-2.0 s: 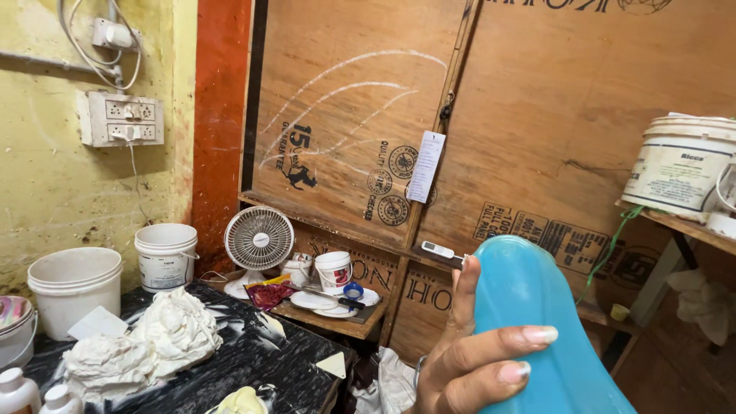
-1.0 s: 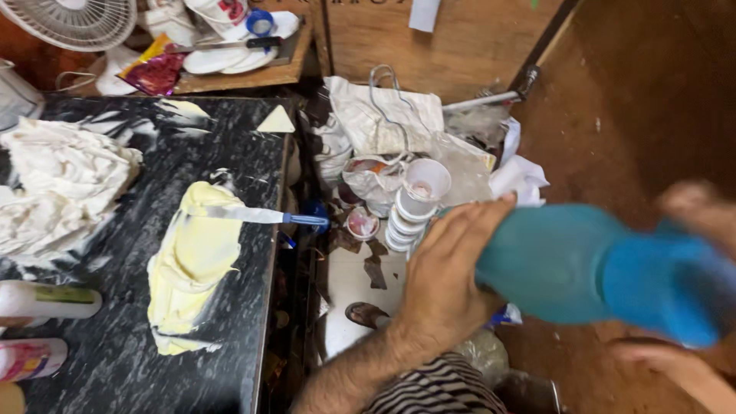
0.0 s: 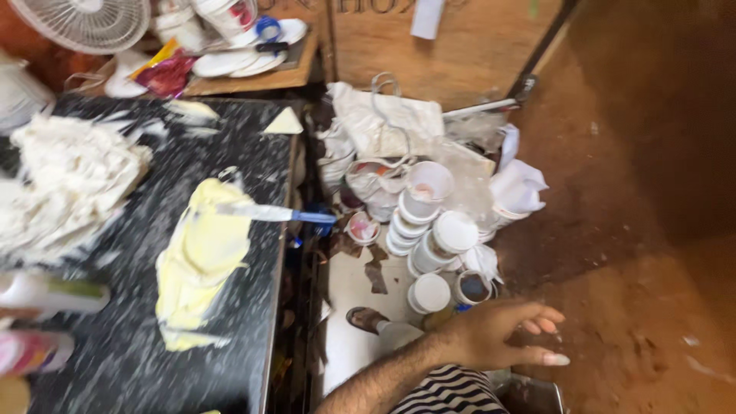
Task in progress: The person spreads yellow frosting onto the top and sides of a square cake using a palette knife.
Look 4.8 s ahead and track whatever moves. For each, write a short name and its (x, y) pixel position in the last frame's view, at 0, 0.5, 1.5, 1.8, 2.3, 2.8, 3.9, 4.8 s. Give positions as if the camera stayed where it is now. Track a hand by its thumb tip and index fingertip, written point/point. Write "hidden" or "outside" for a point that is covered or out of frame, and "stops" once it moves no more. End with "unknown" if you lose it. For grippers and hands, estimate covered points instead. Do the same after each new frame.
palette knife with blue handle: (274, 213) (274, 213) (155, 255) (127, 320) (93, 310) (171, 248) (113, 386) (154, 347)
left hand: (549, 363)/(550, 320) (319, 306)/(300, 290) (219, 401)/(179, 408) (223, 397)/(191, 399) (230, 390)/(202, 395) (187, 410)/(181, 413) (233, 389)/(224, 389) (224, 390)/(204, 391)
right hand: (515, 235)/(545, 195) (315, 217)/(313, 180) (265, 219)/(242, 217) (260, 260)/(241, 250) (240, 258)/(218, 250) (279, 218)/(253, 215) (261, 307)/(243, 306) (262, 303)/(246, 283)

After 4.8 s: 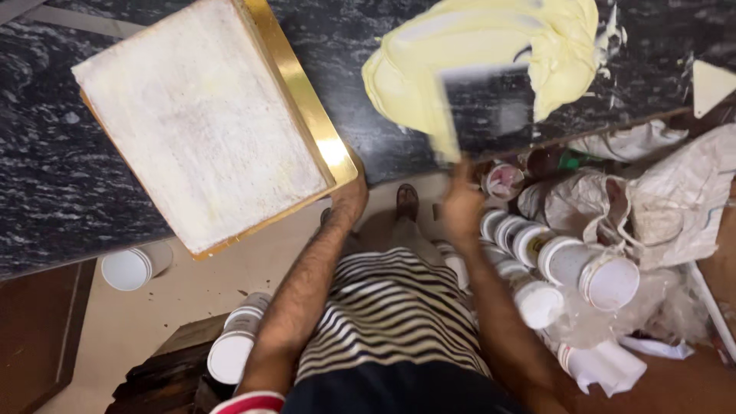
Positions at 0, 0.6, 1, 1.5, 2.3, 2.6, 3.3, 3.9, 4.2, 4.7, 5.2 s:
palette knife with blue handle: (454, 147) (571, 96) (450, 83) (485, 128) (608, 73) (602, 92) (472, 140) (506, 103) (568, 132) (429, 152) (543, 109)
left hand: (355, 169)/(348, 151) (361, 161)/(352, 148) (357, 167)/(351, 153) (356, 186)/(344, 158) (363, 183)/(342, 144) (355, 173)/(342, 141) (353, 156)/(347, 137) (358, 149)/(352, 134) (350, 161)/(345, 141) (351, 172)/(344, 157) (362, 162)/(355, 149)
right hand: (449, 174)/(463, 148) (568, 131)/(579, 94) (465, 106)/(469, 71) (500, 175)/(499, 150) (589, 121)/(592, 94) (599, 122)/(592, 98) (499, 165)/(494, 134) (514, 133)/(513, 110) (586, 148)/(574, 149) (435, 169)/(449, 144) (537, 145)/(537, 113)

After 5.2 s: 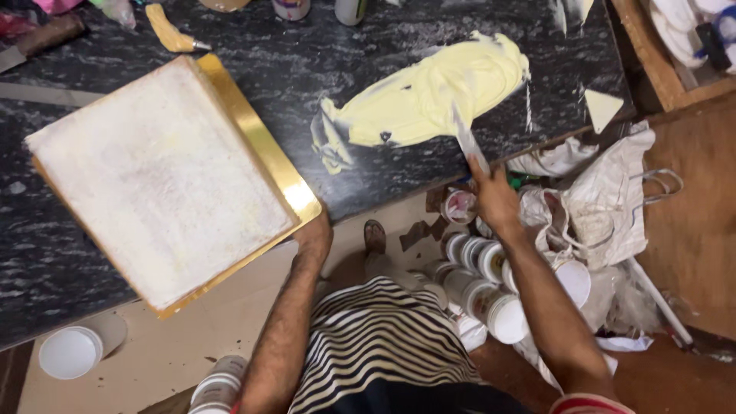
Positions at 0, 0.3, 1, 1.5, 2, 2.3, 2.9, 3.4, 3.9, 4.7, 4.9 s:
palette knife with blue handle: (473, 149) (550, 122) (466, 182) (484, 142) (487, 162) (383, 197) (509, 140) (383, 186) (435, 186) (512, 112) (535, 136)
left hand: (317, 210)/(309, 198) (308, 205)/(303, 201) (308, 213)/(301, 205) (321, 218)/(312, 208) (312, 222)/(304, 204) (311, 213)/(301, 200) (322, 212)/(317, 200) (328, 229)/(320, 204) (316, 218)/(312, 205) (337, 225)/(314, 193) (332, 206)/(311, 175)
right hand: (474, 181)/(468, 154) (554, 140)/(553, 118) (490, 167)/(482, 151) (463, 181)/(459, 157) (494, 190)/(490, 162) (405, 218)/(408, 184) (507, 173)/(515, 143) (406, 211)/(403, 184) (457, 199)/(462, 174) (520, 131)/(518, 123) (528, 155)/(517, 133)

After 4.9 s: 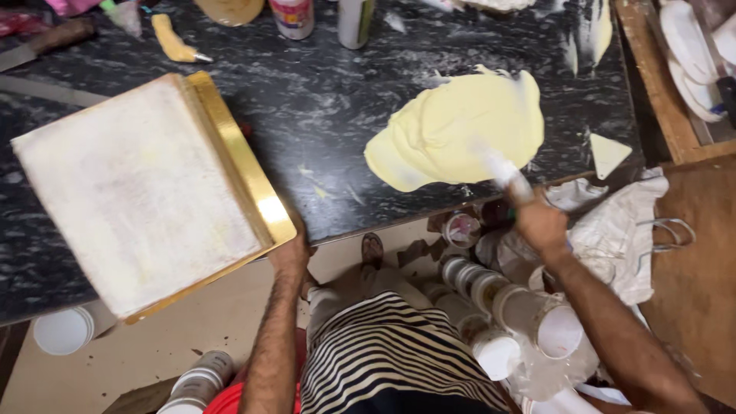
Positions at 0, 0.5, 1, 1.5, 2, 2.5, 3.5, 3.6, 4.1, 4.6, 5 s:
palette knife with blue handle: (515, 186) (452, 174) (385, 209) (488, 219) (374, 207) (483, 176) (509, 169) (447, 182) (433, 205) (412, 205) (426, 181)
left hand: (307, 242)/(287, 209) (317, 246)/(307, 229) (304, 238)/(299, 223) (305, 253)/(286, 219) (321, 248)/(302, 213) (324, 241)/(312, 221) (321, 233)/(318, 221) (318, 237)/(316, 225) (314, 253)/(309, 233) (322, 250)/(311, 226) (320, 250)/(305, 226)
right hand: (508, 204)/(498, 181) (444, 192)/(448, 177) (419, 217)/(402, 193) (505, 226)/(494, 218) (387, 234)/(398, 204) (499, 216)/(493, 181) (485, 206)/(482, 183) (469, 205)/(468, 190) (433, 232)/(419, 201) (420, 234)/(424, 206) (432, 223)/(438, 191)

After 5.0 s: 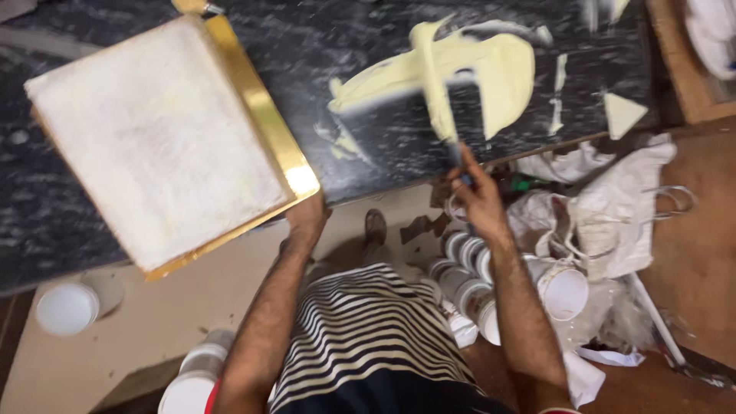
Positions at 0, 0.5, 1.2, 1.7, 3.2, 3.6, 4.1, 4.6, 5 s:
palette knife with blue handle: (450, 138) (505, 123) (425, 185) (451, 160) (458, 176) (385, 126) (350, 133) (478, 119) (501, 154)
square cake on gold board: (167, 143) (167, 143) (167, 143) (202, 143) (213, 128) (212, 143) (207, 143) (203, 149) (194, 154)
left hand: (332, 210)/(317, 185) (333, 207)/(326, 190) (279, 248)/(251, 200) (154, 253)/(169, 212) (128, 235)/(167, 184) (145, 238)/(173, 195) (152, 242)/(174, 195) (132, 258)/(166, 207) (121, 253)/(156, 201)
right hand: (454, 183)/(463, 148) (497, 147)/(516, 123) (442, 212)/(442, 192) (448, 191)/(444, 193) (461, 217)/(459, 186) (406, 171)/(399, 142) (379, 177)/(367, 147) (479, 157)/(485, 129) (508, 180)/(501, 169)

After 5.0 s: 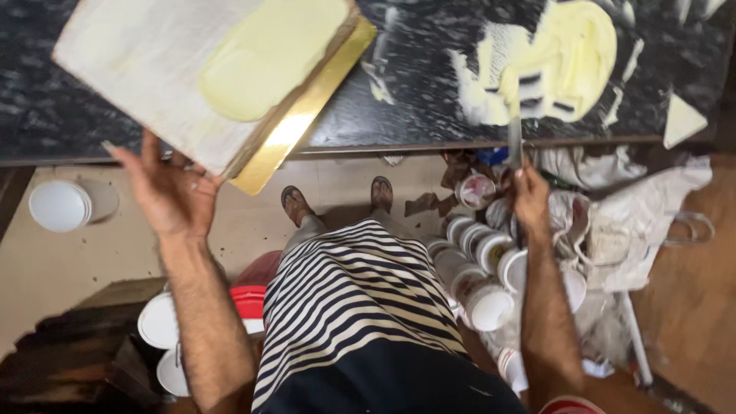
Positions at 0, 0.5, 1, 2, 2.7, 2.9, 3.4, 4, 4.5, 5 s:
palette knife with blue handle: (515, 140) (396, 143) (400, 126) (502, 85) (504, 139) (480, 127) (381, 127) (426, 122) (399, 97) (581, 92)
square cake on gold board: (213, 63) (286, 63) (264, 50) (203, 44) (201, 32) (247, 33) (279, 40) (289, 30) (276, 34) (253, 36)
left hand: (115, 153)/(158, 114) (251, 179)/(223, 127) (271, 198)/(235, 142) (151, 165)/(160, 128) (156, 144)/(158, 113) (181, 145)/(201, 109) (219, 140)/(213, 108) (288, 163)/(262, 121) (325, 190)/(303, 131) (282, 191)/(254, 141)
right hand: (518, 168)/(512, 156) (419, 175)/(416, 143) (420, 163)/(406, 137) (494, 139)/(505, 111) (514, 153)/(508, 137) (486, 155)/(480, 132) (414, 162)/(403, 132) (434, 154)/(427, 124) (421, 147)/(415, 112) (562, 119)/(573, 98)

